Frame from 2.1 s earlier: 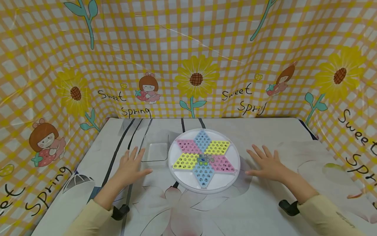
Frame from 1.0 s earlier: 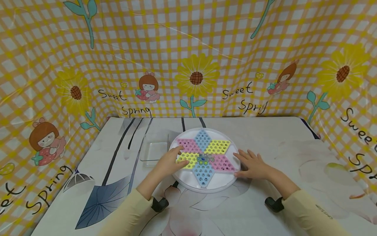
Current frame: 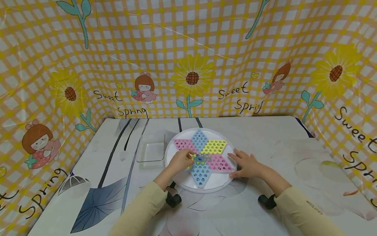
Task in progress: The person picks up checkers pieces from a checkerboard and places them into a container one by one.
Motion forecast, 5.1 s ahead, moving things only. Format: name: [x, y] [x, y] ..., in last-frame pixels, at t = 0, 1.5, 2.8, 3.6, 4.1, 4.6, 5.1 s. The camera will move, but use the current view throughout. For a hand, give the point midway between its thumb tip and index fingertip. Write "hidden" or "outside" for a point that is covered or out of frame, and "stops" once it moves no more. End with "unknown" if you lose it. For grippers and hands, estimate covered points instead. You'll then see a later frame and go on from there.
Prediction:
light blue marble: [195, 159] [194, 158] [175, 144] [155, 141] [146, 141] [147, 145] [147, 145]
left hand: [205, 158] [204, 159] [187, 144] [167, 141] [158, 142] [153, 145] [160, 142]

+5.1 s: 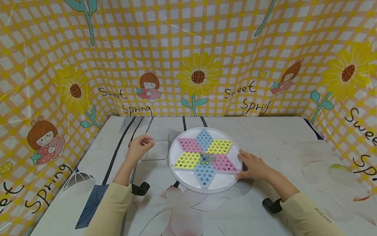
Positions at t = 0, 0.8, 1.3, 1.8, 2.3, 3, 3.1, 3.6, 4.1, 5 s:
yellow-green marble: [202, 163] [202, 163] [202, 163] [202, 163] [201, 162] [201, 158] [201, 157] [197, 149] [185, 141] [158, 136]
left hand: [164, 141] [198, 149] [211, 159] [213, 162] [212, 162] [211, 158] [211, 157] [206, 149] [196, 142] [170, 136]

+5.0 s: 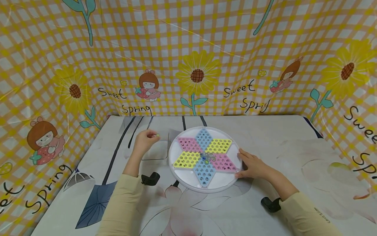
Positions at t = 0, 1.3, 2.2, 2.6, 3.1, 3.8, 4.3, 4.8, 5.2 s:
yellow-green marble: [158, 136] [152, 152] stops
left hand: [169, 135] [161, 141] [187, 143] [199, 147] [211, 154] [212, 155] [211, 155] [211, 154] [210, 150]

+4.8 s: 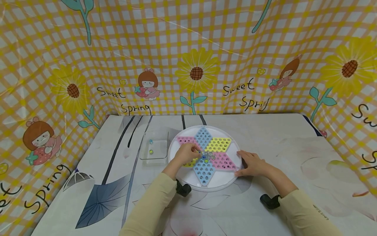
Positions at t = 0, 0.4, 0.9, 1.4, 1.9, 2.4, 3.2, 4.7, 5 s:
blue swirl marble: [200, 152] [198, 148] [193, 144] [179, 138] [166, 136] [156, 138] [159, 142] stops
left hand: [210, 153] [210, 149] [204, 145] [190, 139] [177, 137] [169, 138] [163, 140] [190, 145] [193, 145]

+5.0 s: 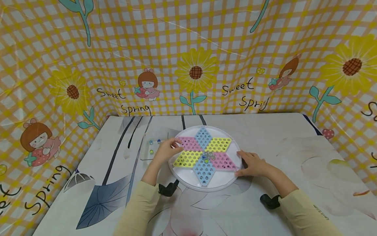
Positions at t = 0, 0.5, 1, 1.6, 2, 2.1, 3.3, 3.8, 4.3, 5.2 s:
dark blue marble: [203, 157] [203, 157] [203, 157] [203, 157] [203, 157] [203, 157] [199, 151] [192, 144] [179, 141] [155, 142]
left hand: [193, 145] [204, 149] [214, 156] [214, 158] [214, 157] [214, 158] [210, 151] [202, 145] [190, 141] [167, 142]

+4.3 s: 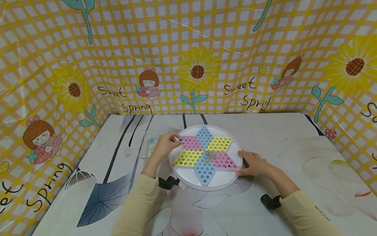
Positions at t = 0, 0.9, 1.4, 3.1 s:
dark blue marble: [180, 140] [157, 141] [152, 143] [154, 141]
left hand: [191, 140] [168, 141] [164, 143] [194, 147]

